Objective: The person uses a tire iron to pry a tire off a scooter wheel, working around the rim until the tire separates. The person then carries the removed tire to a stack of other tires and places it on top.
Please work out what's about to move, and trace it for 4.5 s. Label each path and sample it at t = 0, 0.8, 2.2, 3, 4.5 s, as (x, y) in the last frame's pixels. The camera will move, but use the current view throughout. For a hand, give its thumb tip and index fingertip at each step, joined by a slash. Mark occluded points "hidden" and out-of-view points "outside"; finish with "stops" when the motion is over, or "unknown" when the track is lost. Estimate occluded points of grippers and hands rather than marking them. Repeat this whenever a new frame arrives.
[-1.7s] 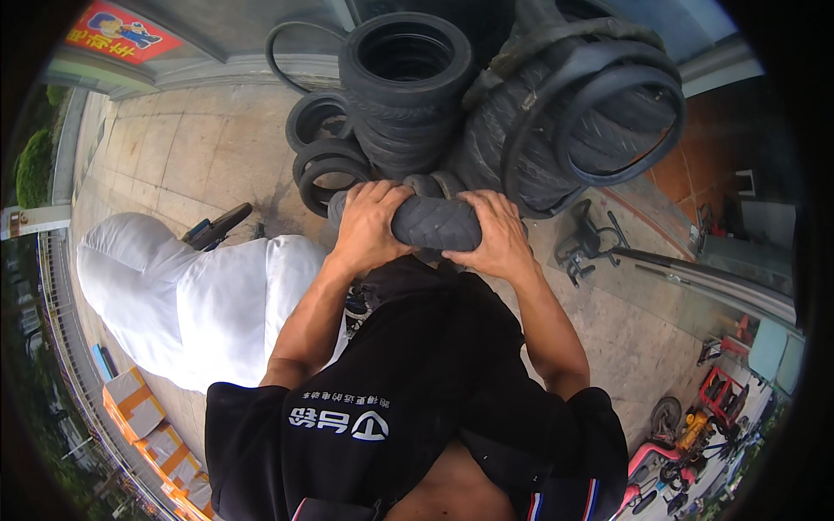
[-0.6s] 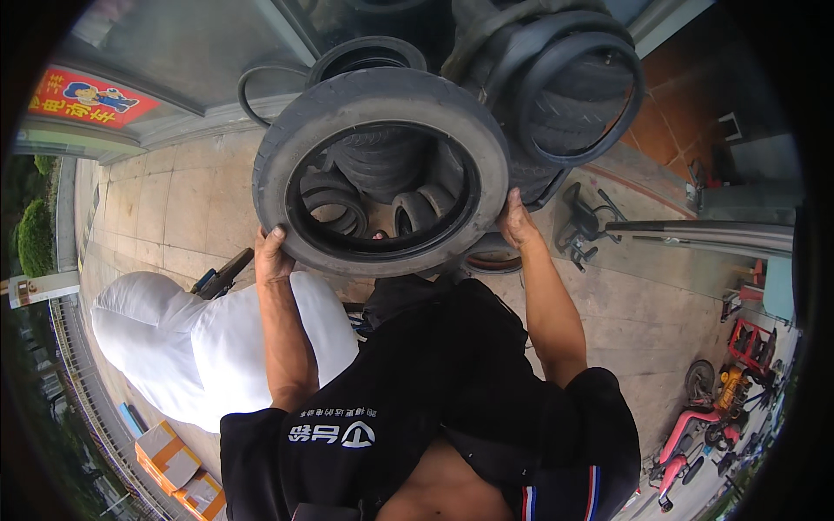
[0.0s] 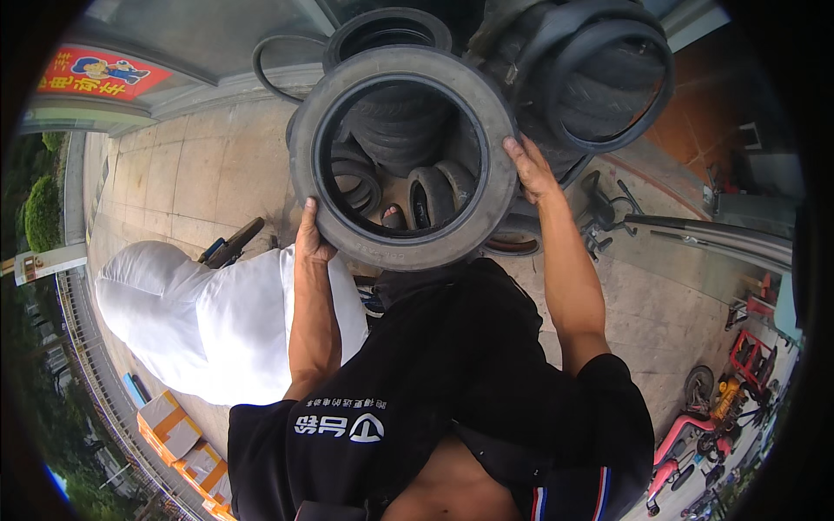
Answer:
wide scooter tire with faded gray sidewall: (404, 159) (355, 90) (377, 40) stops
worn black scooter tire: (348, 189) (348, 189) (348, 189) (348, 189) (342, 223)
narrow black scooter tire: (347, 159) (347, 159) (347, 159) (347, 159) (361, 182)
left hand: (307, 198)/(332, 193) (286, 135)/(306, 129) (348, 229)/(358, 238) (337, 225)/(353, 230) (327, 216)/(339, 238)
right hand: (503, 135)/(506, 131) (508, 198)/(509, 188) (492, 230)/(498, 227) (377, 201)/(386, 196) (366, 187)/(375, 167)

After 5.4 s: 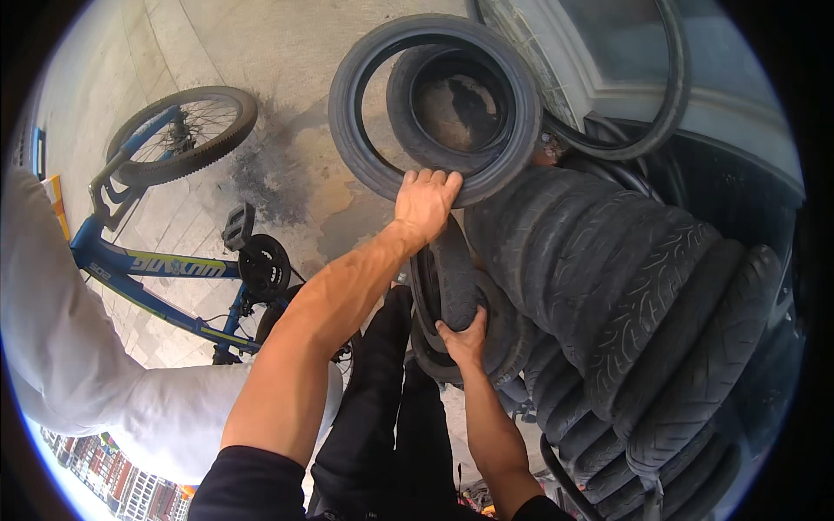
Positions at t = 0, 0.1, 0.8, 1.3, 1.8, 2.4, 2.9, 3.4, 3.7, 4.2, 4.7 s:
worn black scooter tire: (435, 111) (440, 110) (457, 106) (464, 107) (446, 105) (353, 176) (415, 358) outside outside outside outside
narrow black scooter tire: (443, 280) (442, 280) (441, 285) (446, 280) (442, 279) (455, 246) (455, 217) (455, 217) hidden hidden hidden
left hand: (438, 210)/(448, 189) (443, 201)/(454, 185) (467, 175)/(469, 169) (457, 181)/(462, 176) (437, 182)/(447, 165) (396, 205)/(364, 180) (453, 447)/(425, 390) outside outside outside outside
right hand: (442, 323)/(480, 305) (440, 322)/(478, 305) (435, 322)/(469, 307) (439, 320)/(474, 305) (438, 319)/(475, 304) (459, 270)/(493, 262) (434, 432)/(498, 413) outside outside outside outside

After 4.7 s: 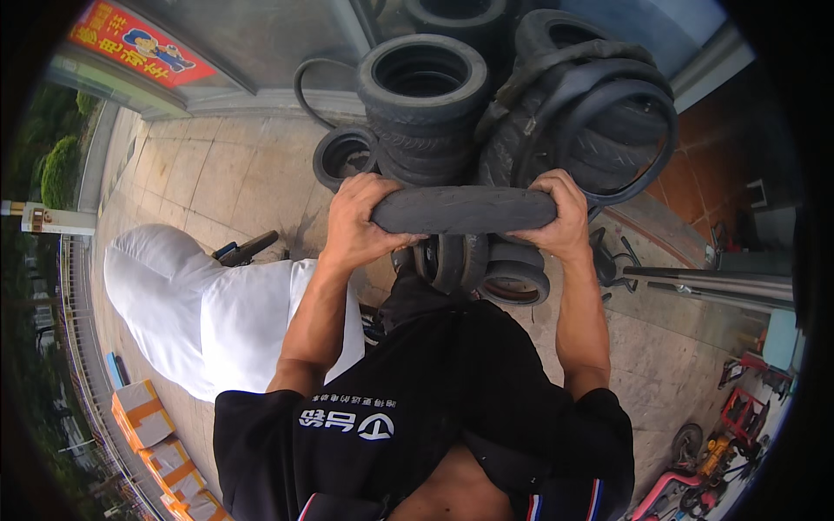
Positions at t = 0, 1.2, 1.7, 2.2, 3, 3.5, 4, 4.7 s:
worn black scooter tire: (463, 211) (469, 172) (462, 170) (423, 198) (476, 156) (472, 158) (463, 170) (452, 174)
left hand: (418, 236)/(401, 193) (356, 169)/(369, 163) (299, 181)/(357, 153) (272, 188)/(307, 144) (317, 153)/(362, 148) (306, 154)/(356, 152) (314, 135)/(356, 143) (320, 145)/(350, 148)
right hand: (506, 228)/(534, 191) (592, 187)/(568, 188) (610, 282)/(611, 195) (573, 314)/(594, 213) (614, 188)/(598, 171) (600, 184)/(580, 181) (587, 196)/(568, 188) (571, 192)/(551, 190)

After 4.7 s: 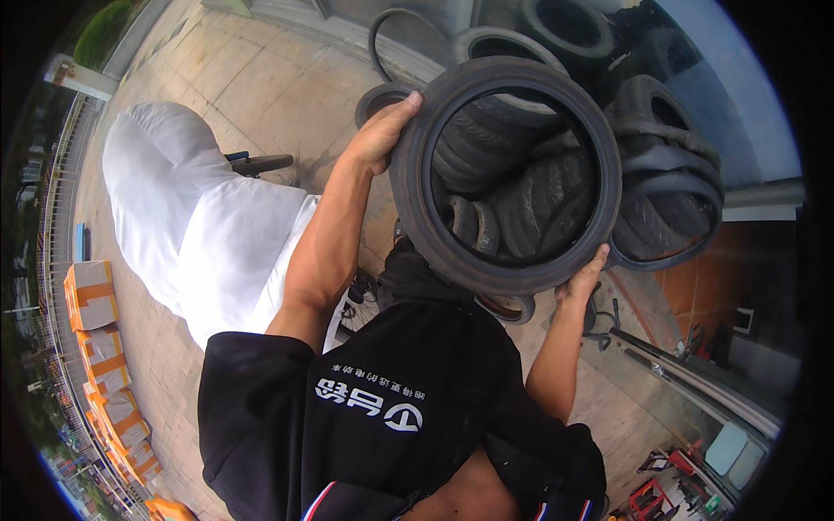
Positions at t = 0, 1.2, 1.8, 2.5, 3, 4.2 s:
worn black scooter tire: (506, 176) (494, 171) (390, 146) (378, 107) (393, 119) (393, 119)
left hand: (413, 90)/(432, 107) (418, 90)/(423, 101) (304, 171)/(323, 168) (358, 121)/(365, 127) (376, 193)/(378, 203) (400, 216)/(405, 222)
right hand: (609, 244)/(589, 232) (585, 242)/(569, 225) (529, 194)/(510, 192) (441, 254)/(441, 262) (438, 207)/(458, 197) (407, 203)/(438, 200)

